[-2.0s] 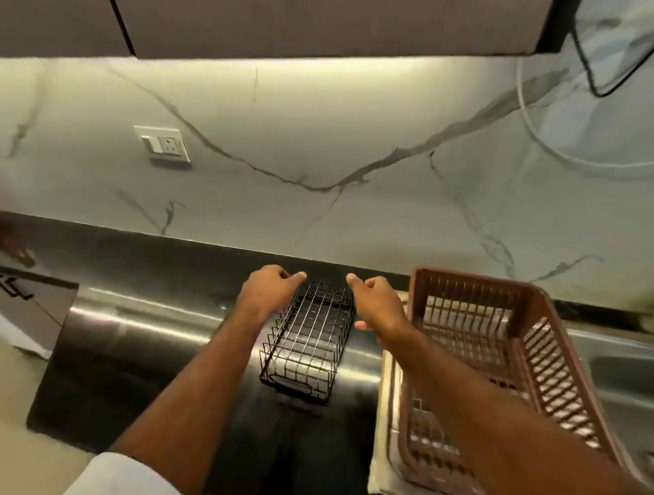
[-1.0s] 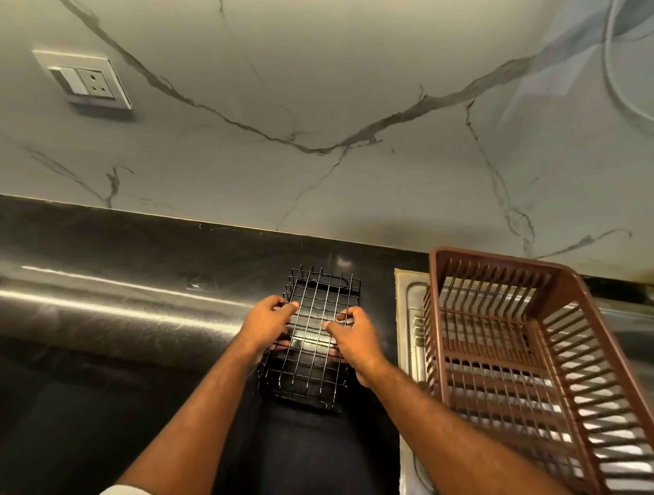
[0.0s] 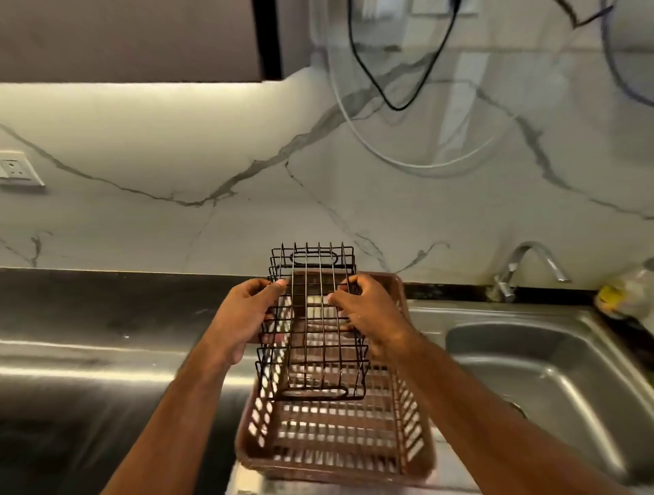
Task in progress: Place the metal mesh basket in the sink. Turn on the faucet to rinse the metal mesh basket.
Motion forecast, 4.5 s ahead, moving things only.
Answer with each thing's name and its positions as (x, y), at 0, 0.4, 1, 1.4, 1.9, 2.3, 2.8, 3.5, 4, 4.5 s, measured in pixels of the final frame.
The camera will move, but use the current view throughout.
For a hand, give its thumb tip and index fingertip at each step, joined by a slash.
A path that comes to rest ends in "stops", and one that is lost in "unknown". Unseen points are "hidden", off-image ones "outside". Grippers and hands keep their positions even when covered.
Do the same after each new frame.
black wire mesh basket: (312, 322) (450, 341) (572, 370) (604, 377) (572, 387) (549, 396) (545, 399) (550, 398) stops
left hand: (285, 279)/(289, 292) (411, 292)/(413, 304) (516, 322)/(519, 338) (547, 341)/(546, 356) (521, 358)/(524, 372) (507, 373)/(506, 386) (502, 381)/(505, 395) (493, 357)/(494, 366) (526, 288)/(511, 288) (499, 295)/(503, 306)
right hand: (330, 294)/(336, 285) (463, 312)/(464, 307) (572, 347)/(573, 341) (596, 363)/(597, 359) (566, 380)/(567, 373) (549, 396)/(549, 389) (541, 404)/(540, 394) (549, 389)/(552, 387) (550, 376)/(553, 378) (546, 374)/(550, 377)

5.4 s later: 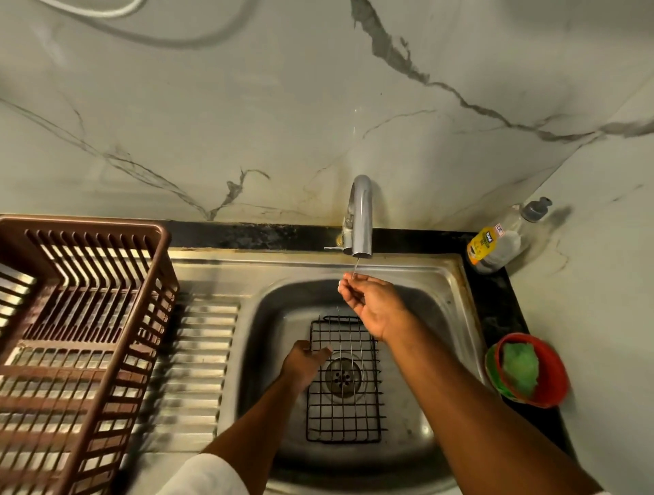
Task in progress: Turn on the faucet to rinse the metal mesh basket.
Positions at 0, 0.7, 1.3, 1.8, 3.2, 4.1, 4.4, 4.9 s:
black wire mesh basket: (344, 380) (357, 365) (362, 335) (377, 326) (354, 309) (370, 329) (380, 314) (375, 318)
left hand: (332, 347)/(310, 343) (336, 327)/(328, 349) (334, 302)/(332, 303) (382, 293)/(366, 264) (385, 318)/(359, 282) (362, 255)/(366, 273) (344, 259)/(352, 281) (383, 246)/(390, 271)
right hand: (347, 280)/(342, 276) (366, 288)/(363, 284) (360, 261)/(366, 277) (377, 259)/(372, 281) (377, 260)/(371, 283) (370, 258)/(362, 285) (400, 247)/(407, 278) (406, 252)/(403, 284)

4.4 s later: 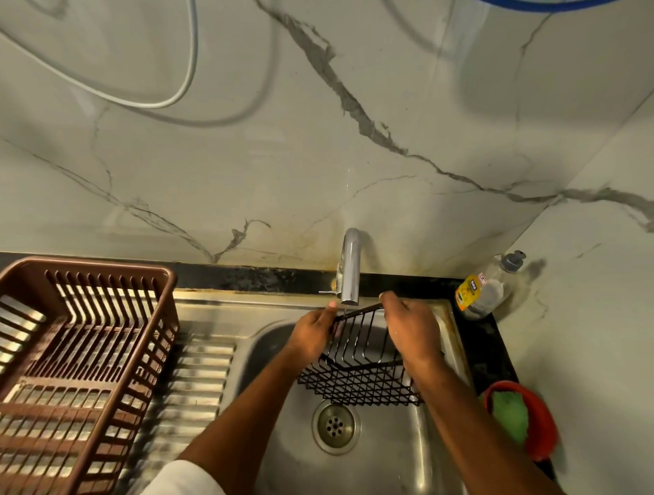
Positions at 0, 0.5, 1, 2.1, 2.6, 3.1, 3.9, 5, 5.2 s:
black wire mesh basket: (366, 359) (362, 363) (353, 366) (363, 363) (366, 367) (368, 358) (381, 375) (376, 390) (376, 389)
left hand: (335, 304)/(343, 325) (370, 293)/(379, 317) (367, 289)/(366, 317) (329, 300)/(324, 325) (397, 297)/(402, 310) (313, 288)/(313, 311) (342, 302)/(353, 313) (357, 313)/(351, 305) (355, 300)/(349, 313)
right hand: (386, 295)/(392, 325) (392, 299)/(389, 330) (372, 300)/(370, 335) (404, 284)/(404, 319) (409, 297)/(396, 317) (436, 302)/(429, 317) (389, 302)/(385, 333) (374, 305)/(361, 331) (378, 307)/(364, 334)

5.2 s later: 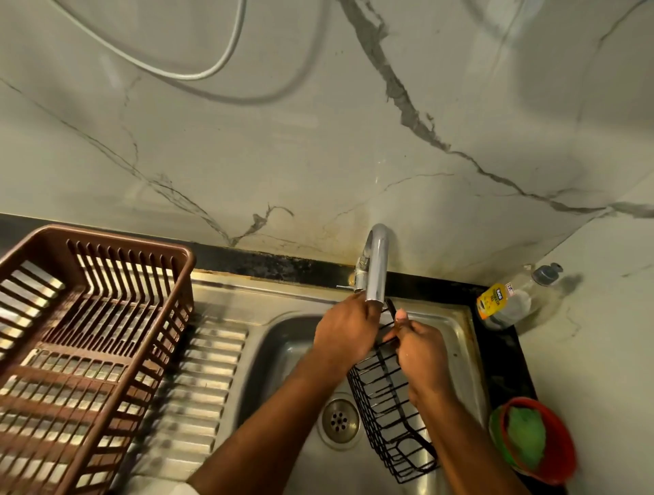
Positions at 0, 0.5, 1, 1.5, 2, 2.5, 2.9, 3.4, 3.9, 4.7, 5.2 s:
black wire mesh basket: (392, 393) (382, 386) (381, 380) (381, 366) (381, 356) (374, 358) (373, 359) (404, 356) (394, 357) (388, 366) (399, 382)
left hand: (377, 299)/(368, 311) (361, 295)/(364, 308) (387, 297)/(366, 300) (362, 300)/(373, 311) (419, 284)/(430, 297) (405, 279)/(410, 305) (380, 296)/(386, 313) (363, 290)/(364, 301) (403, 291)/(394, 303) (375, 292)/(367, 309) (371, 300)/(372, 308)
right hand: (401, 309)/(383, 334) (430, 331)/(410, 354) (397, 309)/(389, 336) (413, 310)/(433, 353) (419, 301)/(441, 343) (398, 307)/(423, 344) (401, 313)/(428, 352) (465, 305)/(478, 343) (454, 315)/(462, 354) (426, 327)/(413, 340) (425, 301)/(436, 342)

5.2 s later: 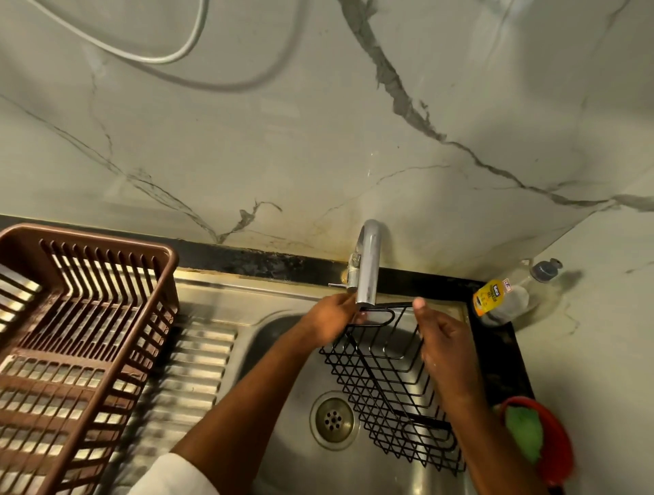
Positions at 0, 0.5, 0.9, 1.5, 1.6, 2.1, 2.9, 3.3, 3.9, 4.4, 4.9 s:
black wire mesh basket: (392, 386) (390, 383) (370, 378) (370, 378) (365, 375) (379, 384) (366, 374) (349, 371) (344, 383) (350, 388) (342, 383)
left hand: (364, 300)/(365, 308) (381, 296)/(372, 318) (347, 301)/(330, 344) (306, 359)/(319, 376) (298, 378)/(311, 372) (311, 382)/(319, 338) (303, 368)/(312, 330) (283, 370)/(285, 332) (281, 383)/(280, 340) (289, 395)/(284, 344) (282, 389)/(277, 335)
right hand: (420, 301)/(431, 345) (403, 288)/(407, 330) (355, 295)/(350, 288) (332, 412)/(372, 411) (330, 431)/(366, 425) (358, 345)/(332, 343) (352, 354)/(332, 352) (356, 355)/(334, 352) (375, 341)/(360, 327) (323, 350)/(363, 330) (323, 338)/(364, 322)

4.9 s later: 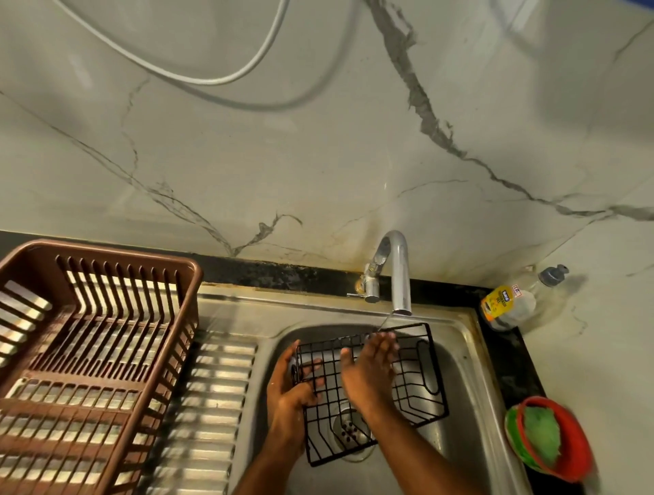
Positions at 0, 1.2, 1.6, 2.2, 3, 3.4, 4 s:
black wire mesh basket: (370, 391) (368, 378) (378, 402) (363, 384) (368, 387) (360, 384) (373, 375)
left hand: (315, 399)/(303, 346) (317, 383)/(303, 331) (340, 411)/(340, 351) (319, 403)/(328, 337) (310, 400)/(319, 339) (286, 407)/(292, 340) (305, 352)/(314, 374)
right hand: (346, 348)/(384, 330) (339, 377)/(325, 373) (366, 346)/(368, 330) (382, 311)/(381, 319) (416, 345)/(410, 367) (416, 369)/(414, 356) (425, 354)/(426, 321)

